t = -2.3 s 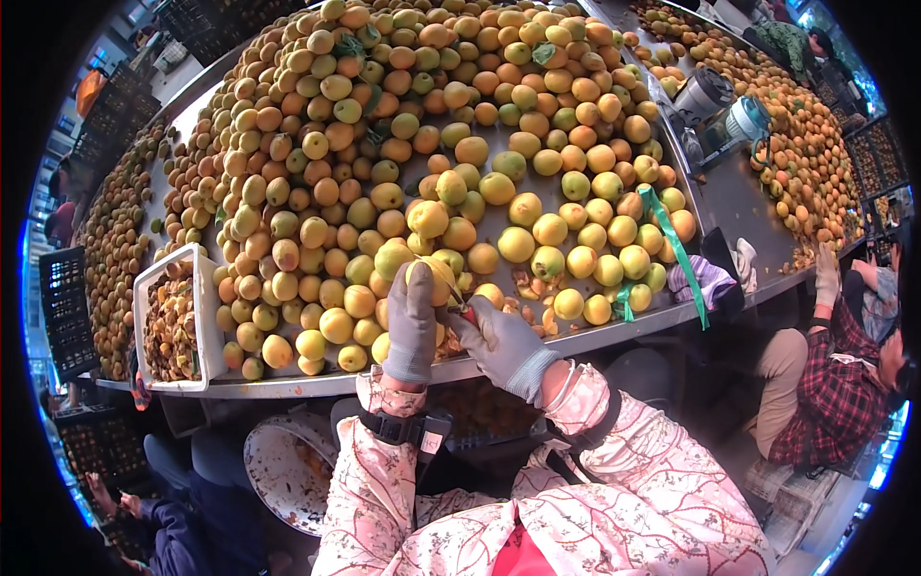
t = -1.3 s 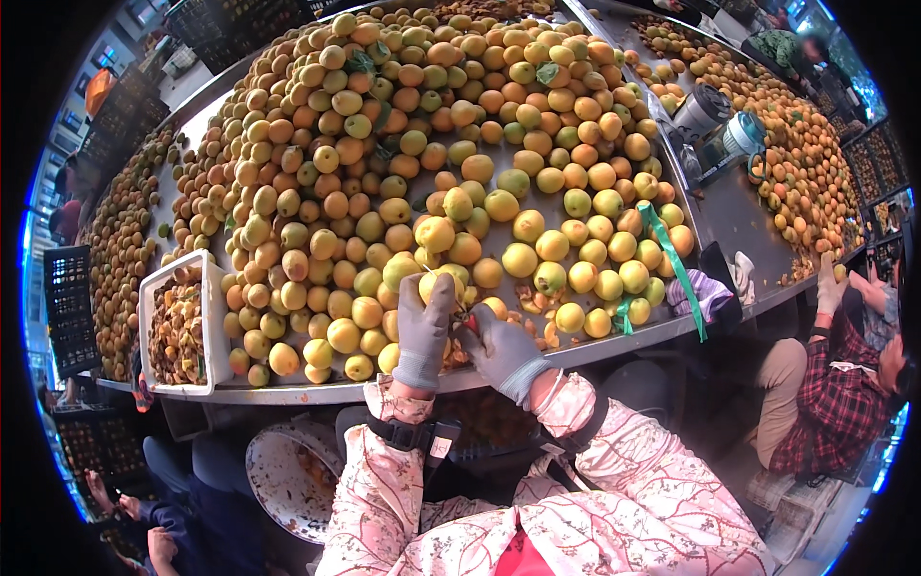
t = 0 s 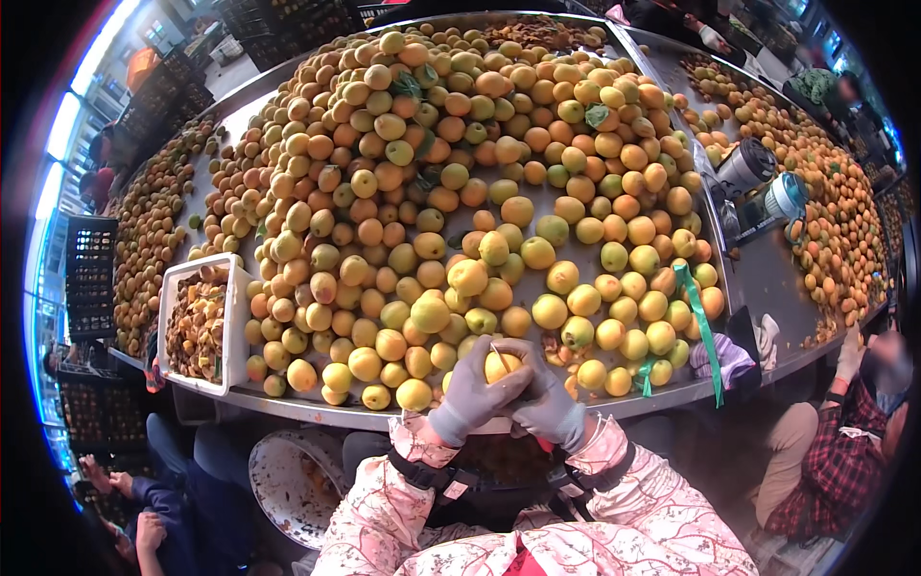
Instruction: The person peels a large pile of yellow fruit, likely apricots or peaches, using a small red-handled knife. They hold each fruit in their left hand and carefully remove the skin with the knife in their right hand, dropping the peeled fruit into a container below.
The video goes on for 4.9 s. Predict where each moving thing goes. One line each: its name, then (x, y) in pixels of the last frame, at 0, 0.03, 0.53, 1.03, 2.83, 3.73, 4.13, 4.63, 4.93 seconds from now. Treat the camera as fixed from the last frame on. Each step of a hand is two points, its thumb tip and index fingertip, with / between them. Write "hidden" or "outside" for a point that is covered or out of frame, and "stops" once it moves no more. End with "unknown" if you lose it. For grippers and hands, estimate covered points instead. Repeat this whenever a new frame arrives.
red-handled knife: hidden hidden (551, 390) (586, 386) (551, 337) (531, 375) (541, 343) (576, 338) (591, 324)
yellow apricot, cut open: (502, 367) (500, 367) (529, 345) (568, 338) (462, 359) (452, 354) (460, 365) (459, 336) (472, 350)
apricot half: hidden hidden (479, 359) (507, 465) hidden hidden hidden hidden hidden
left hand: (523, 377)/(507, 351) (520, 381)/(505, 353) (485, 359)/(497, 340) (522, 485)/(526, 443) (478, 369)/(447, 333) (437, 330)/(456, 342) (471, 375)/(453, 330) (475, 343)/(467, 309) (487, 366)/(480, 322)
right hand: (490, 408)/(494, 348) (490, 410)/(493, 349) (526, 377)/(522, 319) (572, 370)/(561, 308) (525, 337)/(514, 328) (507, 363)/(499, 353) (531, 327)/(505, 341) (567, 316)/(540, 317) (586, 302)/(561, 301)

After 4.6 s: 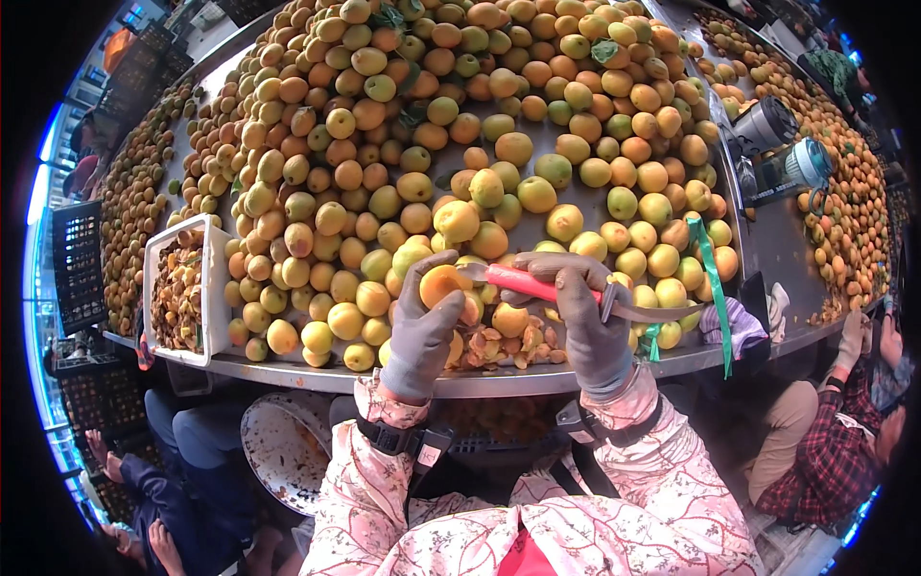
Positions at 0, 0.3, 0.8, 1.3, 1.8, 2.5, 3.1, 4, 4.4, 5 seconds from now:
red-handled knife: (578, 295) (597, 279) (622, 275) (651, 320) (618, 313) (561, 325) (553, 320) stops
yellow apricot, cut open: (445, 288) (459, 304) hidden hidden hidden hidden hidden hidden hidden hidden
yellow-green apricot: (318, 337) (318, 337) (318, 337) (318, 337) (373, 332) (460, 322) (463, 319) stops
left hand: (462, 296)/(453, 257) (476, 322)/(468, 272) (521, 427)/(535, 397) (411, 401)/(404, 379) (350, 329)/(324, 299) (428, 307)/(463, 289) (433, 319)/(468, 295) (437, 318)/(469, 295) (438, 318)/(469, 295) (448, 331)/(474, 300)
right hand: (569, 268)/(536, 268) (592, 253)/(562, 250) (630, 250)/(595, 241) (654, 300)/(624, 301) (612, 293)/(588, 295) (558, 310)/(544, 304) (551, 299)/(535, 299) (544, 303)/(533, 302) (542, 304)/(531, 304) (550, 300)/(535, 308)

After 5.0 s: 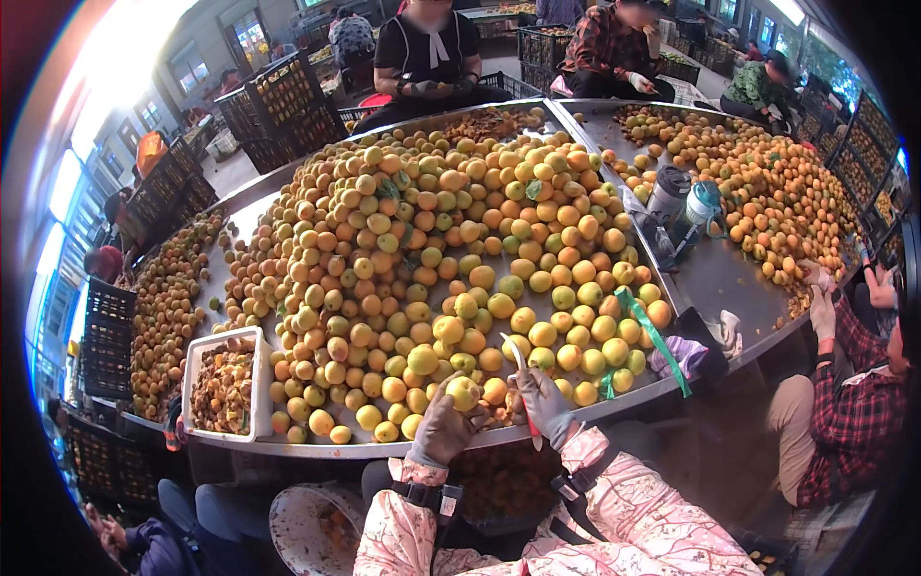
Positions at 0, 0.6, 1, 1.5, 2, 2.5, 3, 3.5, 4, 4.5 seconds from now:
red-handled knife: (525, 390) (531, 388) (533, 387) (534, 384) (537, 383) (534, 386) (501, 375) (522, 376) (529, 372) (539, 366)
yellow-green apricot: (462, 393) (382, 410) (343, 421) (371, 398) stops
orange blushed apricot: hidden hidden hidden hidden (318, 419) (377, 400) (467, 391) (423, 396) hidden hidden
left hand: (448, 396)/(464, 377) (390, 413)/(376, 387) (356, 428)/(333, 402) (306, 418)/(294, 411) (327, 431)/(311, 405) (354, 397)/(383, 390) (439, 378)/(473, 375) (436, 397)/(419, 373) (369, 411)/(347, 385) (438, 430)/(430, 412)
right hand: (520, 372)/(512, 383) (527, 371)/(518, 377) (533, 371)/(521, 380) (537, 371)/(531, 382) (539, 370)/(530, 378) (536, 369)/(519, 374) (501, 377)/(491, 373) (518, 365)/(507, 364) (527, 360)/(515, 366) (539, 354)/(525, 359)

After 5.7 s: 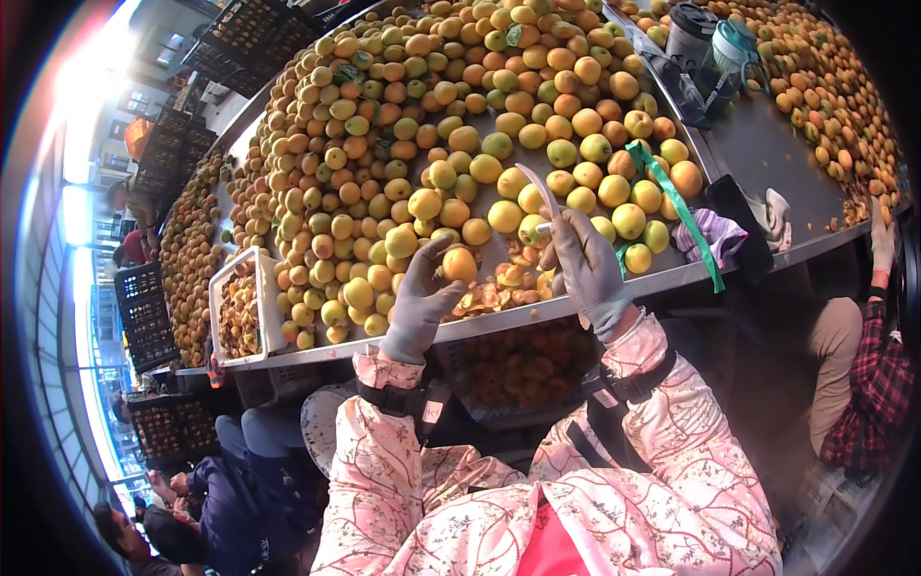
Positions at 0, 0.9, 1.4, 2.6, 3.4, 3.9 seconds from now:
red-handled knife: (558, 230) (516, 243) (459, 254) (462, 262) (469, 268) (460, 260)
yellow-orange apricot: (459, 265) (444, 258) (440, 270) (441, 276) (433, 273) (413, 261)
left hand: (463, 285)/(450, 239) (426, 256)/(455, 241) (417, 263)/(447, 247) (421, 268)/(451, 264) (407, 258)/(449, 266) (392, 253)/(423, 242)
right hand: (557, 222)/(544, 229) (513, 246)/(505, 247) (455, 263)/(456, 244) (453, 274)/(459, 244) (477, 249)/(446, 249) (469, 285)/(457, 247)

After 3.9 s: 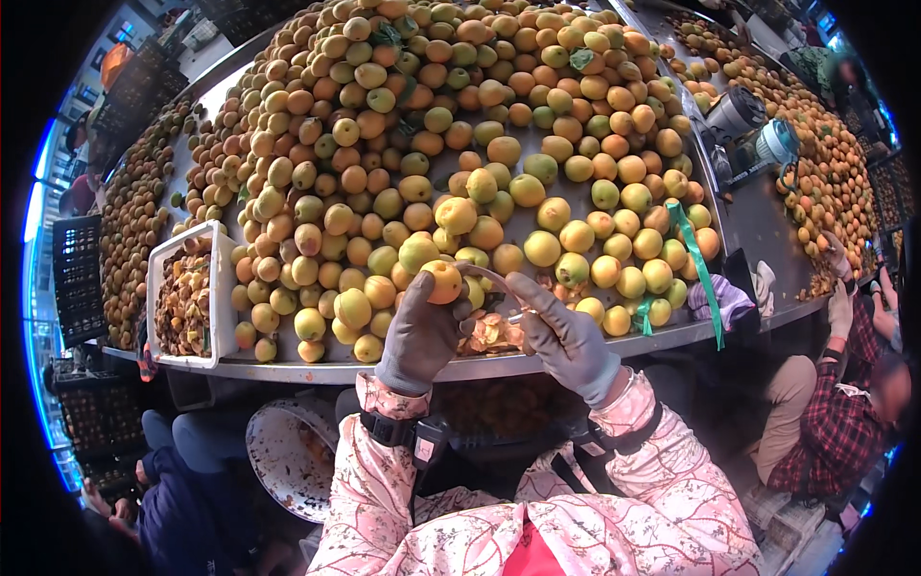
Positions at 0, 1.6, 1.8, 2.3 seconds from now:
red-handled knife: (515, 297) (504, 319) hidden hidden
yellow-orange apricot: (440, 282) (452, 289) (471, 278) (467, 278)
left hand: (418, 268)/(452, 260) (442, 276)/(467, 261) (454, 272)/(478, 254) (450, 275)/(476, 261)
right hand: (524, 327)/(512, 280) (508, 329)/(495, 288) (503, 327)/(499, 285) (495, 329)/(492, 288)

